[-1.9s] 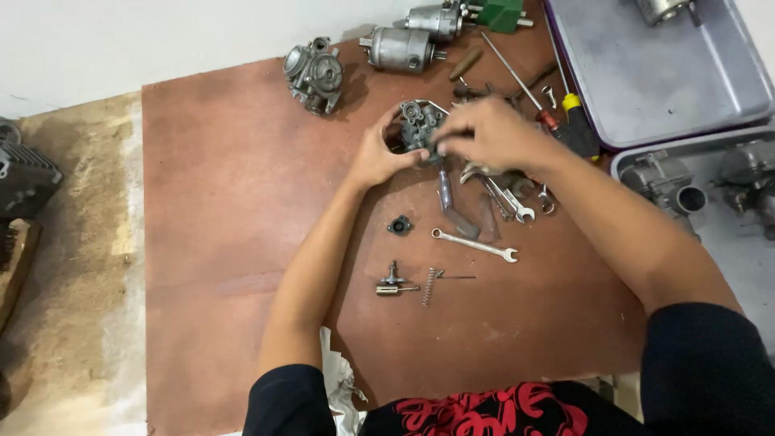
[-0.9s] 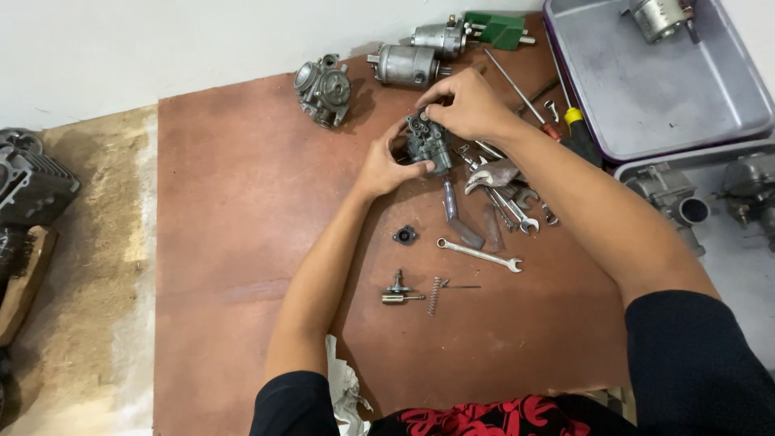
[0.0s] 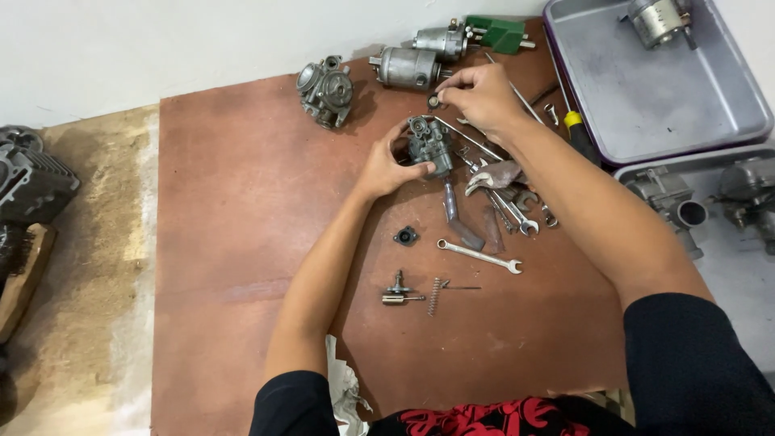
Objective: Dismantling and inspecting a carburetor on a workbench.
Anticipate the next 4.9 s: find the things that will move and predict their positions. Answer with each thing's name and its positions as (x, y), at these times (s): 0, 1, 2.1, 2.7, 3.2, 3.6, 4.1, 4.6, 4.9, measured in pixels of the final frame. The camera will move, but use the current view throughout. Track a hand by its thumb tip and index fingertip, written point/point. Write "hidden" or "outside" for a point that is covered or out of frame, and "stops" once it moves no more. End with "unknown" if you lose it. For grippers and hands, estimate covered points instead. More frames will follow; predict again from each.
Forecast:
small round metal insert: (434, 102) (420, 121) stops
black carburetor cap: (407, 235) (407, 235) (407, 235) (406, 235) (419, 190) (419, 201) (403, 229) (413, 222) (412, 223)
right hand: (442, 100)/(439, 94) (424, 117)/(428, 112) (435, 108)/(428, 99) (414, 245)/(408, 228) (424, 209)/(418, 183) (421, 218)/(419, 198) (411, 240)/(396, 227) (413, 235)/(410, 216) (410, 229)/(408, 220)

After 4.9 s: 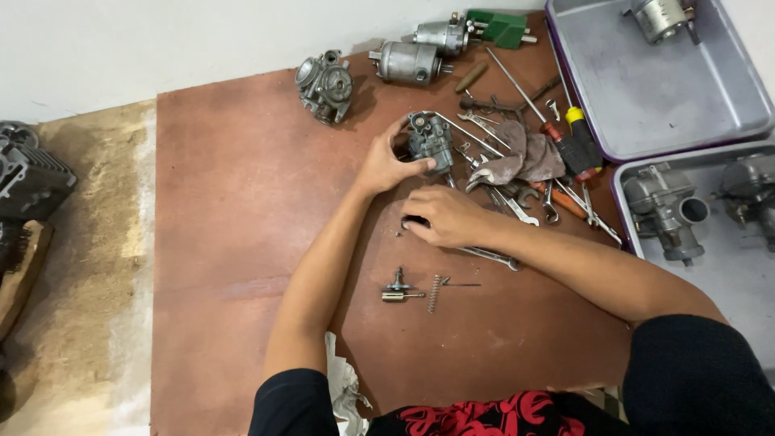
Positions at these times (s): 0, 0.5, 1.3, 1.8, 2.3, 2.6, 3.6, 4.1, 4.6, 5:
black carburetor cap: (411, 220) (412, 224) (434, 128) (433, 120) (442, 116) (428, 109) (420, 119) stops
left hand: (433, 164)/(416, 112) (431, 163)/(412, 111) (431, 161)/(414, 108) (431, 163)/(414, 110) (432, 163)/(413, 109) (432, 163)/(414, 109) (432, 163)/(414, 108) (430, 163)/(414, 109) (416, 140)/(415, 112) (423, 137)/(417, 110)
right hand: (408, 226)/(406, 217) (419, 234)/(407, 216) (434, 140)/(427, 108) (439, 131)/(428, 109) (444, 125)/(438, 110) (435, 125)/(424, 96) (435, 116)/(420, 106) (428, 127)/(424, 113) stops

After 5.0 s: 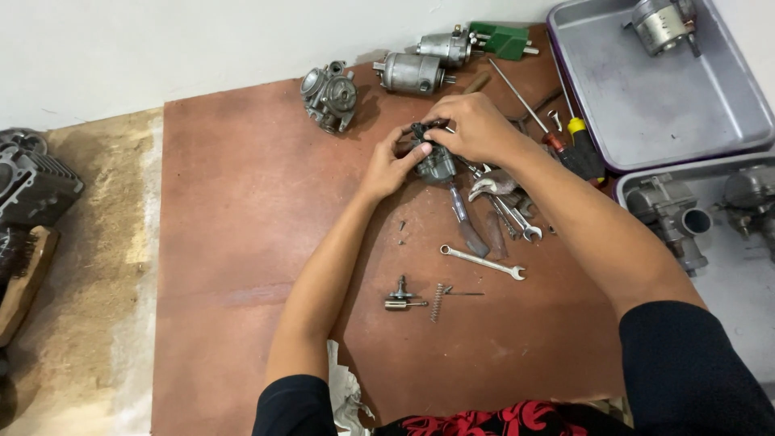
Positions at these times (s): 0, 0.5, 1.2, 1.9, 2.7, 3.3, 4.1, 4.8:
small dark screw: (402, 225) (402, 225) (402, 225) (402, 225) (400, 234) (438, 128) (426, 132) hidden
left hand: (427, 147)/(421, 120) (429, 146)/(420, 123) (418, 136)/(421, 129) (424, 132)/(419, 133) (426, 138)/(421, 142) stops
right hand: (430, 138)/(429, 125) (430, 138)/(431, 125) (430, 137)/(430, 126) (434, 143)/(428, 130) (410, 231)/(409, 228) (447, 131)/(441, 121) (437, 127)/(430, 126) (425, 133)/(432, 142)

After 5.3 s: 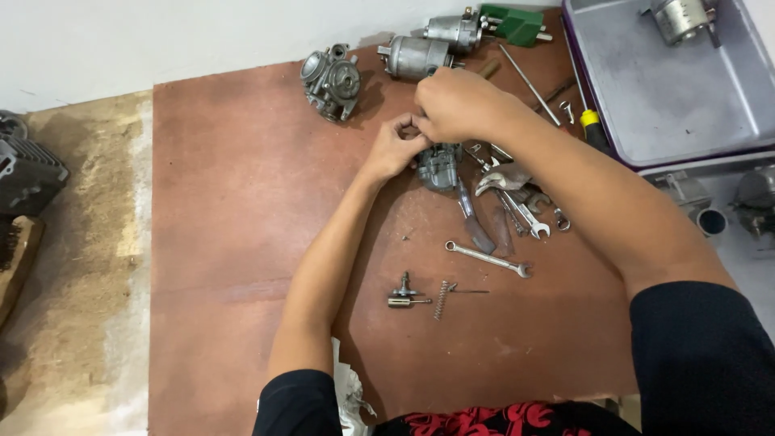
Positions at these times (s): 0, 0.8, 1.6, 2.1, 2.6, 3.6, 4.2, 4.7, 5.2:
right hand: (426, 122)/(443, 125) (434, 123)/(450, 124) (429, 124)/(446, 127) (427, 124)/(439, 121) (445, 144)/(434, 130) (447, 137)/(427, 121) stops

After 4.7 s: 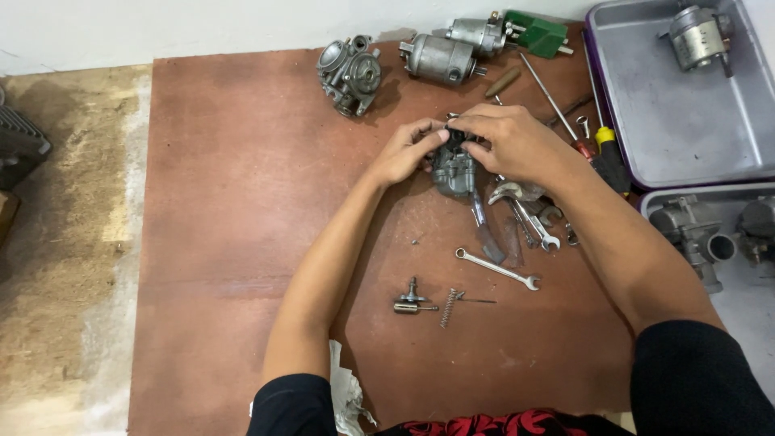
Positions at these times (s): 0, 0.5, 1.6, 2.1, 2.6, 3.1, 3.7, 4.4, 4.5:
left hand: (445, 136)/(451, 131) (446, 144)/(447, 130) (452, 153)/(450, 129) (460, 155)/(450, 133) stops
right hand: (467, 145)/(453, 127) (468, 144)/(454, 130) (455, 130)/(453, 125) (453, 127)/(450, 121) (448, 121)/(456, 121) (445, 125)/(462, 116) (446, 121)/(464, 120) (450, 115)/(457, 117) (449, 114)/(458, 114)

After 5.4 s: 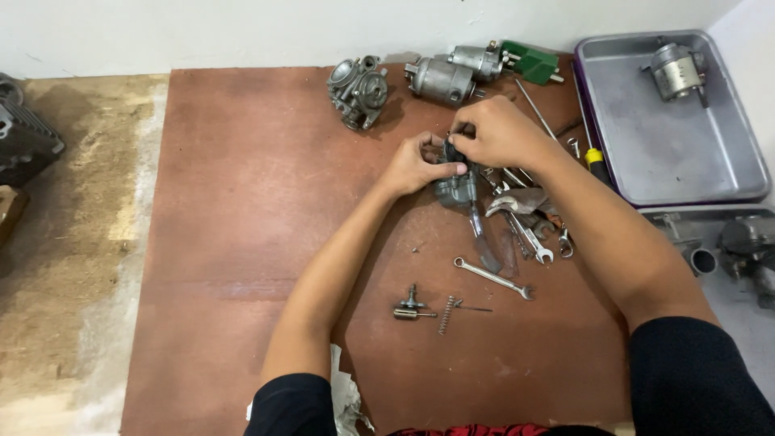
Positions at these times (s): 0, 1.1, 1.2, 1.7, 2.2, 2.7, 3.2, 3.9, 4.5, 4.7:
right hand: (455, 143)/(458, 138) (471, 142)/(462, 134) (471, 140)/(460, 134) (468, 140)/(458, 134) (459, 143)/(454, 134) (460, 147)/(452, 137) (462, 158)/(453, 140) (458, 145)/(451, 140) (450, 142)/(460, 135) (450, 140)/(461, 133)

